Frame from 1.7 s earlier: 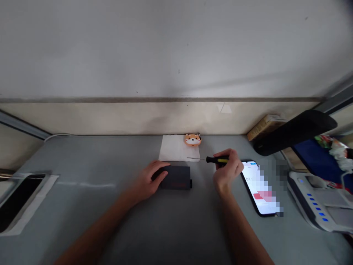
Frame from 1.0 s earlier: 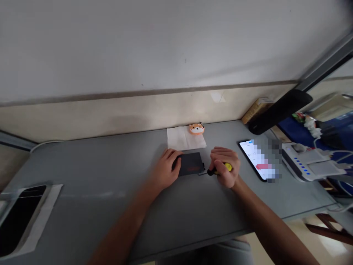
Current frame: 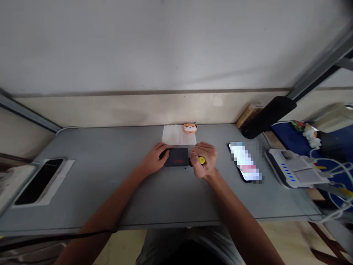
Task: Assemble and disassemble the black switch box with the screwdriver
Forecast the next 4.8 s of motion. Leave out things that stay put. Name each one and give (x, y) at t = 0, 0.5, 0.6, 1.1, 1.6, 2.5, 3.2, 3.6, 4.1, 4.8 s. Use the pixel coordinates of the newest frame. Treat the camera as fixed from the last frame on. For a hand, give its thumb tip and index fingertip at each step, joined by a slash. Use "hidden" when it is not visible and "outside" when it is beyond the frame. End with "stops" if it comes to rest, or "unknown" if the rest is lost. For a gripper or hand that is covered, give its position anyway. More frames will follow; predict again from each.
black and yellow screwdriver: (195, 162) (182, 166) (186, 164) (196, 156) (199, 154) (197, 153) (197, 154) (204, 147) (207, 146) (210, 144)
left hand: (168, 151)/(173, 149) (168, 151)/(173, 149) (169, 151)/(174, 149) (176, 164)/(182, 160) (185, 173)/(185, 168) (180, 168)/(177, 169) (182, 170)/(178, 172) (175, 156)/(174, 157) (173, 135)/(170, 138) (174, 155)/(180, 146)
right hand: (192, 152)/(199, 164) (180, 157)/(180, 168) (183, 154)/(181, 168) (195, 144)/(194, 160) (204, 139)/(198, 153) (197, 141)/(193, 154) (202, 141)/(195, 153) (212, 136)/(205, 145) (217, 134)/(209, 143) (219, 137)/(209, 142)

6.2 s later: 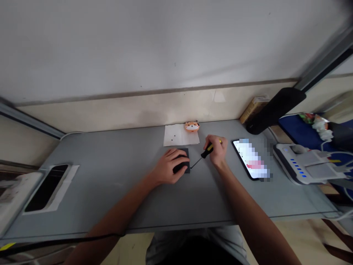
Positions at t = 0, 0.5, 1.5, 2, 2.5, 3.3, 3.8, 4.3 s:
black and yellow screwdriver: (207, 151) (209, 150) (217, 142) (221, 140) (215, 152) (189, 162) (209, 151) (201, 156)
black switch box cover with red lettering: (183, 161) (182, 161) (179, 161) (179, 161) (177, 172) (180, 160) (201, 159) (198, 162)
black switch box base tray: hidden hidden hidden hidden hidden (173, 165) (179, 162) (182, 163)
left hand: (185, 165)/(189, 164) (186, 167)/(191, 163) (173, 137)/(172, 138) (170, 148)/(173, 140) (173, 181)/(177, 161) (185, 180)/(181, 153) (179, 174)/(179, 150) (184, 174)/(187, 158)
right hand: (209, 137)/(205, 150) (211, 136)/(206, 149) (226, 130)/(220, 138) (230, 129)/(223, 137) (218, 138)/(214, 154) (189, 150)/(187, 164) (210, 139)/(207, 154) (202, 144)/(199, 159)

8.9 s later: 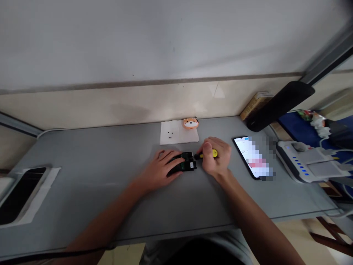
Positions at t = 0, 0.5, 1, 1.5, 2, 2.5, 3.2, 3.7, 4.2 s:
black and yellow screwdriver: (202, 155) (201, 158) (196, 161) (205, 152) (213, 140) (217, 140) (227, 137) (227, 136) (218, 138)
black switch box base tray: (180, 163) (180, 163) (179, 163) (181, 162) (180, 160) (182, 161) (176, 155) (176, 155) (181, 158)
green circuit board: (185, 162) (185, 162) (183, 162) (185, 160) (183, 158) (185, 160) (195, 178) (196, 180) (192, 180)
left hand: (181, 171)/(184, 162) (181, 170)/(184, 163) (176, 172)/(178, 167) (178, 163)/(176, 166) (189, 133)/(185, 136) (189, 169)/(189, 149) (201, 191)/(201, 171) (204, 192)/(204, 168) (178, 155)/(183, 151)
right hand: (204, 143)/(202, 159) (204, 145)/(201, 161) (196, 147)/(193, 165) (215, 136)/(203, 151) (224, 130)/(215, 137) (228, 137)/(219, 138) (240, 134)/(230, 134) (243, 135)/(232, 135) (231, 132)/(221, 135)

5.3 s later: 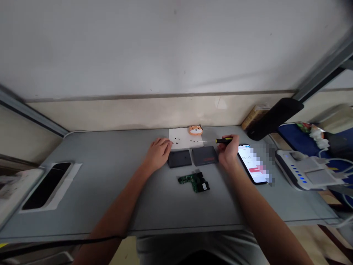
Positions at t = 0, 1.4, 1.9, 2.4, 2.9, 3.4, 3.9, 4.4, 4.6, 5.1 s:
black and yellow screwdriver: (223, 141) (213, 139) (226, 165) (207, 187) (197, 156) (193, 160) (192, 162) (193, 162) (193, 161) (227, 142)
green circuit board: (195, 181) (195, 181) (195, 181) (193, 181) (184, 151) (182, 156) (182, 157) (182, 157) (182, 157) (185, 158)
left hand: (170, 144)/(172, 147) (172, 151)/(176, 153) (170, 147)/(173, 150) (165, 146)/(168, 150) (165, 156)/(167, 152) (167, 157)/(169, 155) (168, 157)/(170, 157) (168, 157)/(171, 156) (168, 157)/(171, 156) (181, 156)/(181, 150)
right hand: (230, 134)/(226, 137) (225, 124)/(216, 137) (216, 163)/(219, 169) (198, 193)/(195, 186) (188, 159)/(187, 154) (185, 164)/(184, 159) (186, 165)/(183, 160) (186, 166)/(185, 161) (186, 166)/(183, 159) (236, 124)/(221, 129)

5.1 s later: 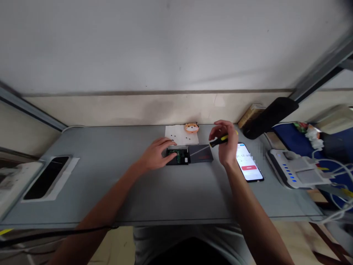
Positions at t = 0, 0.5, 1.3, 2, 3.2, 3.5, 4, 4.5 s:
black and yellow screwdriver: (218, 141) (211, 142) (205, 148) (204, 137) (204, 141) (203, 144) (200, 144) (198, 145)
left hand: (175, 152)/(176, 147) (183, 164)/(186, 150) (183, 162)/(181, 156) (182, 164)/(183, 153) (181, 154)/(183, 154) (183, 159)/(185, 148) (184, 163)/(185, 148) (184, 162)/(186, 150)
right hand: (228, 124)/(214, 127) (216, 123)/(210, 138) (201, 130)/(202, 145) (204, 129)/(203, 137) (203, 133)/(203, 138) (201, 137)/(201, 140) (197, 137)/(199, 141) (193, 139)/(196, 143)

